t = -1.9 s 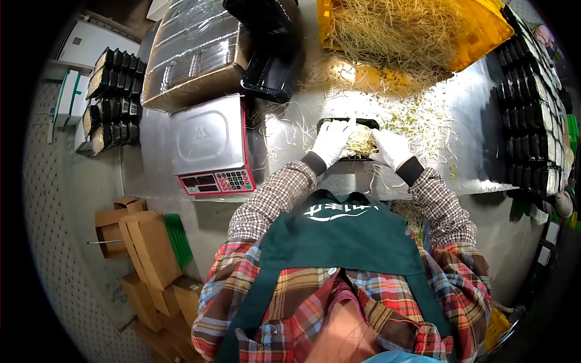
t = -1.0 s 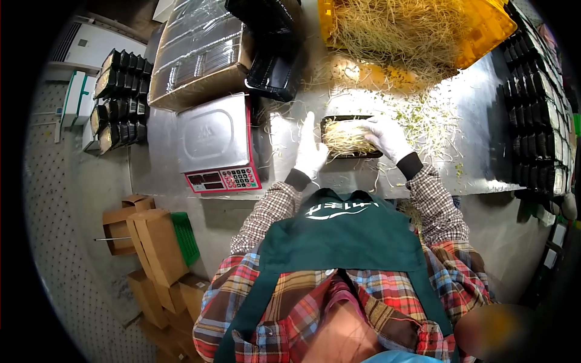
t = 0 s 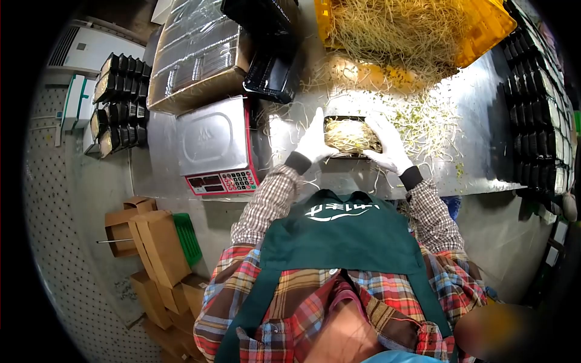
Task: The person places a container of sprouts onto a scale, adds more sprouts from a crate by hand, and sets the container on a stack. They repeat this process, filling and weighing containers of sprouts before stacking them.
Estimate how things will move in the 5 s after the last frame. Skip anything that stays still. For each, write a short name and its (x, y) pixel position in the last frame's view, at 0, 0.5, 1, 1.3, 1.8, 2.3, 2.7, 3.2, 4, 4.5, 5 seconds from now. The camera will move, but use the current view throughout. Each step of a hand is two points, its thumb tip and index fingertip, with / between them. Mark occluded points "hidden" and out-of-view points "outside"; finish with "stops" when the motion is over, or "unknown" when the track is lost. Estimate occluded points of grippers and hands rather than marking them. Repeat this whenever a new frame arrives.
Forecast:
black plastic tray of sprouts: (352, 137) (351, 137) (354, 137) (350, 137) (294, 136) (191, 157) (202, 138) (199, 133) stops
large bunch of bean sprouts: hidden hidden hidden hidden hidden hidden hidden hidden (361, 24) (365, 25) (372, 53)
left hand: (340, 147)/(322, 110) (323, 161)/(319, 156) (349, 140)/(356, 121) (322, 141)/(315, 125) (251, 156)/(250, 149) (166, 178)/(169, 174) (176, 152)/(180, 147) (182, 132)/(168, 119) (349, 13)/(346, 23) (345, 20)/(356, 19) (359, 58)/(364, 58)
right hand: (366, 149)/(368, 120) (349, 144)/(343, 125) (376, 136)/(379, 117) (361, 144)/(359, 124) (313, 149)/(316, 139) (299, 121)/(298, 117) (314, 109)/(313, 106) (384, 137)/(386, 124) (372, 37)/(371, 9) (380, 34)/(373, 11) (405, 60)/(387, 24)

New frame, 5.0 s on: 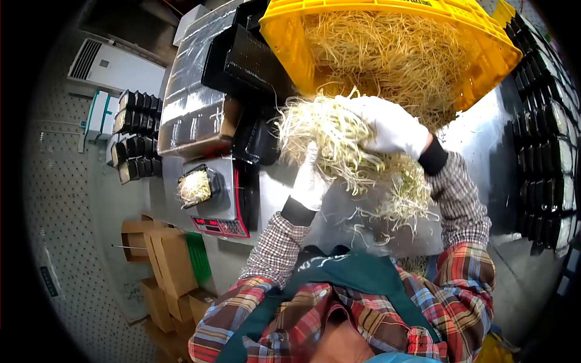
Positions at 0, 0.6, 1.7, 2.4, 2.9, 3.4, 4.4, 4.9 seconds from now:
large bunch of bean sprouts: (327, 134) (349, 165) (347, 177) (344, 181) (339, 174) stops
left hand: (312, 143)/(326, 133) (323, 218)/(323, 184) (326, 227)/(320, 187) (320, 198)/(324, 188) (299, 206)/(298, 188) (300, 200)/(300, 186) (318, 213)/(313, 177) (314, 190)/(317, 189)
right hand: (361, 140)/(340, 100) (356, 226)/(351, 191) (367, 226)/(356, 190) (377, 193)/(364, 181) (330, 224)/(314, 190) (327, 198)/(315, 181) (340, 199)/(332, 175) (358, 192)/(357, 189)

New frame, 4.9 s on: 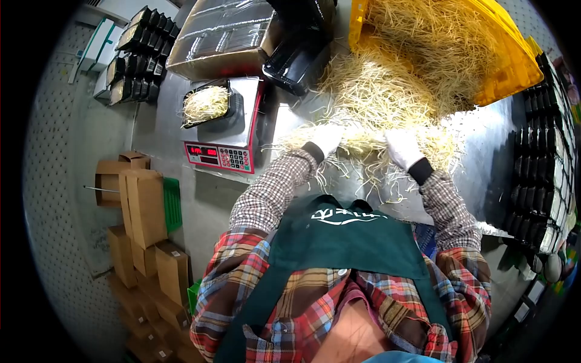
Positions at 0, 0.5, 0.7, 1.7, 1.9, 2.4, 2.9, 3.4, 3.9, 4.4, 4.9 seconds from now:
large bunch of bean sprouts: (372, 116) (371, 114) (371, 111) (353, 107) stops
handful of bean sprouts: hidden hidden hidden (347, 128) (349, 119) (197, 102) (212, 100) hidden hidden hidden hidden
left hand: (343, 131)/(342, 133) (310, 148)/(313, 128) (310, 156)/(307, 153) (206, 99)/(208, 86) (217, 103)/(220, 91) (168, 93)/(185, 80) (211, 110)/(206, 88) (202, 115)/(198, 89) (195, 102)/(193, 88) (198, 102)/(200, 93) (205, 122)/(189, 91)
right hand: (389, 141)/(389, 139) (353, 154)/(355, 114) (343, 158)/(346, 112) (345, 138)/(346, 119) (345, 129)/(346, 115) (210, 105)/(208, 89) (220, 88)/(220, 84) (293, 48)/(288, 42) (204, 114)/(200, 99) (205, 118)/(198, 96) (303, 75)/(303, 49)

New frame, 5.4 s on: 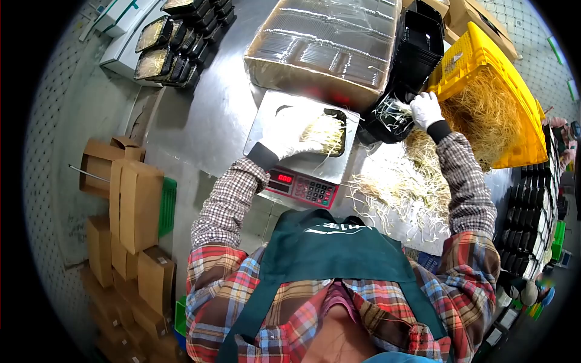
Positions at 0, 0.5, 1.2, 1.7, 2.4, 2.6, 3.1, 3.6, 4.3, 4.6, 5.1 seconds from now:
left hand: (315, 144)/(319, 113) (274, 94)/(275, 78) (304, 115)/(307, 105) (306, 130)/(310, 115) (295, 149)/(292, 96) (296, 153)/(290, 103) (302, 149)/(301, 116) (319, 127)/(315, 123) (287, 147)/(276, 115) (285, 146)/(277, 116) (299, 120)/(304, 115)
right hand: (415, 109)/(417, 110) (328, 110)/(327, 105) (393, 106)/(386, 95) (350, 121)/(344, 116) (322, 146)/(316, 107) (318, 131)/(316, 119) (337, 133)/(339, 105) (319, 126)/(317, 118) (298, 143)/(296, 107) (309, 143)/(296, 119) (306, 144)/(297, 116)

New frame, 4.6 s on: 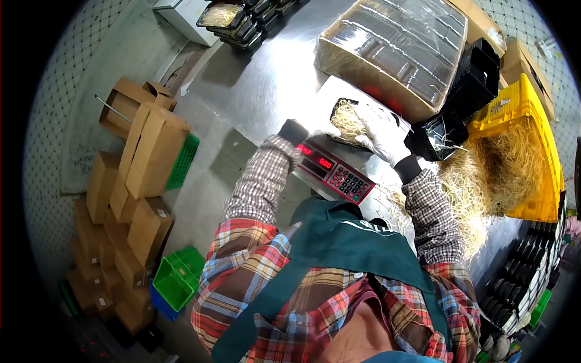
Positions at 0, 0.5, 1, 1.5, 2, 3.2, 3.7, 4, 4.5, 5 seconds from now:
clear plastic lid: hidden hidden hidden hidden hidden (417, 75) (349, 147) (357, 123) stops
left hand: (337, 133)/(336, 102) (358, 113)/(362, 110) (355, 112)/(357, 107) (354, 110)/(360, 102) (357, 121)/(357, 92) (234, 135)/(231, 123) (320, 117)/(324, 92) (329, 116)/(326, 98) (357, 116)/(357, 99) (361, 117)/(359, 102)
right hand: (362, 137)/(358, 111) (359, 138)/(360, 109) (375, 117)/(377, 104) (405, 111)/(404, 102) (408, 159)/(409, 157) (419, 55)/(416, 50) (394, 162)/(374, 152) (386, 119)/(385, 105) (387, 107)/(387, 105) (386, 121)/(388, 127)

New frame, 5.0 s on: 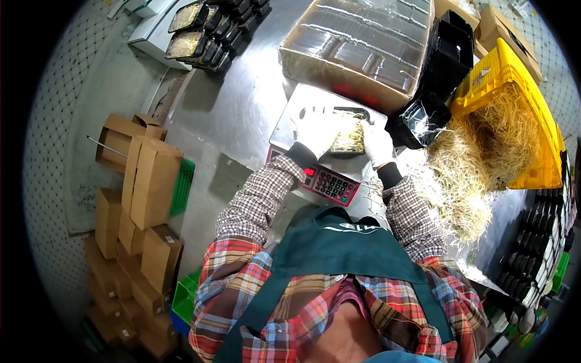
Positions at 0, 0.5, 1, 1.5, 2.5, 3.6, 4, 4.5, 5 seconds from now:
black plastic tray of sprouts: (337, 131) (334, 130) (332, 134) (323, 132) (174, 41) (177, 28) (178, 28) (178, 38) (179, 35)
clear plastic lid: (337, 130) (334, 129) (332, 133) (323, 131) (174, 40) (177, 27) (177, 27) (178, 37) (179, 33)
left hand: (335, 124)/(331, 108) (304, 108)/(310, 107) (305, 145)/(302, 141) (320, 152)/(323, 157) (169, 48)/(169, 48) (187, 25)/(179, 19) stops
right hand: (363, 122)/(368, 127) (362, 121)/(370, 125) (358, 149)/(361, 148) (305, 112)/(313, 104) (368, 127)/(372, 111) (198, 4)/outside outside outside (209, 4)/(214, 7)

